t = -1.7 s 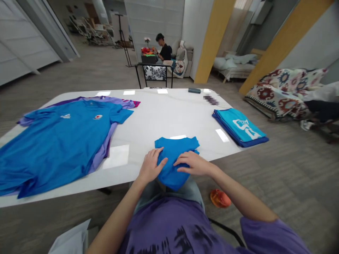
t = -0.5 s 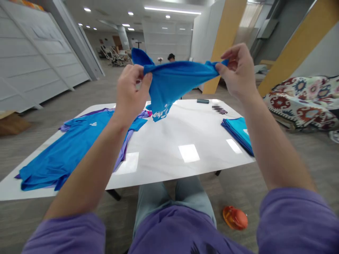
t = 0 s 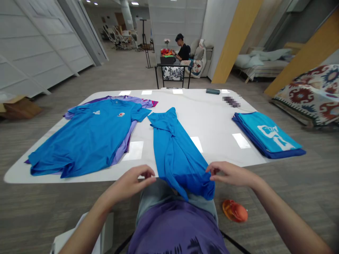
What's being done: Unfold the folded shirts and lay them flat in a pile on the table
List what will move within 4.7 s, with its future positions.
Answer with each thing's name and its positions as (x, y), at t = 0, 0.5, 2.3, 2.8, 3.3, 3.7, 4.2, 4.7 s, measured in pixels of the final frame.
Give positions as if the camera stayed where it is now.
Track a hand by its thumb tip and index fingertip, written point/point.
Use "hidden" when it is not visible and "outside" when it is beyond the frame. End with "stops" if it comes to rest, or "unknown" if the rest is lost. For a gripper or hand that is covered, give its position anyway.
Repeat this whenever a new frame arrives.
blue T-shirt with white logo: (177, 152) (176, 149) (137, 156) hidden (71, 153) (104, 140) (85, 144) (85, 144)
turquoise T-shirt with white print: (268, 132) (268, 132) (268, 132) (268, 132) (268, 132) (268, 132) (268, 132) (285, 126)
left hand: (156, 179)/(155, 178) (164, 131)/(155, 123) outside/(27, 160) unknown
right hand: (210, 177)/(206, 174) (172, 132)/(175, 130) (111, 31)/(122, 51) unknown

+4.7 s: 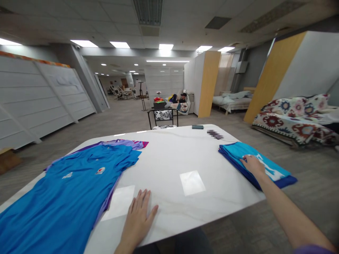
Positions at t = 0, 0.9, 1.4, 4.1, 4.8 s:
turquoise T-shirt with white print: (254, 159) (168, 181) (171, 169) outside (71, 196)
left hand: (154, 207)/(152, 192) (155, 208)/(154, 200) (154, 198)/(143, 183) outside (48, 195)/(37, 192)
right hand: (239, 153)/(244, 160) (182, 178)/(183, 167) (179, 135)/(179, 134) (65, 141)/(73, 141) (118, 155)/(124, 152)

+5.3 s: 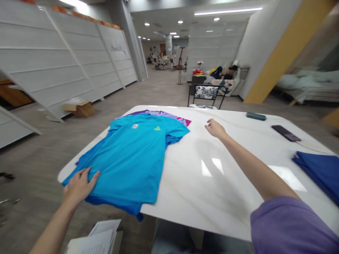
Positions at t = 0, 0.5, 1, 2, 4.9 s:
navy polo shirt: (323, 171) (335, 186) (263, 164) (206, 183) (143, 124)
right hand: (206, 127)/(208, 124) outside (284, 225)/(280, 222) (239, 215)/(234, 191) unknown

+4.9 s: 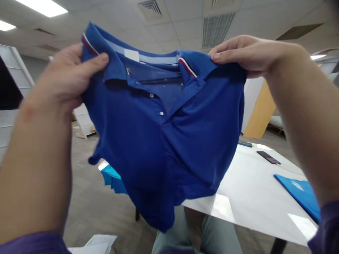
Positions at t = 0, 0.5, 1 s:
navy polo shirt: (167, 134) (92, 173) (94, 185)
right hand: (217, 31)/(211, 72) (99, 154)/(108, 151) (120, 147)/(126, 148)

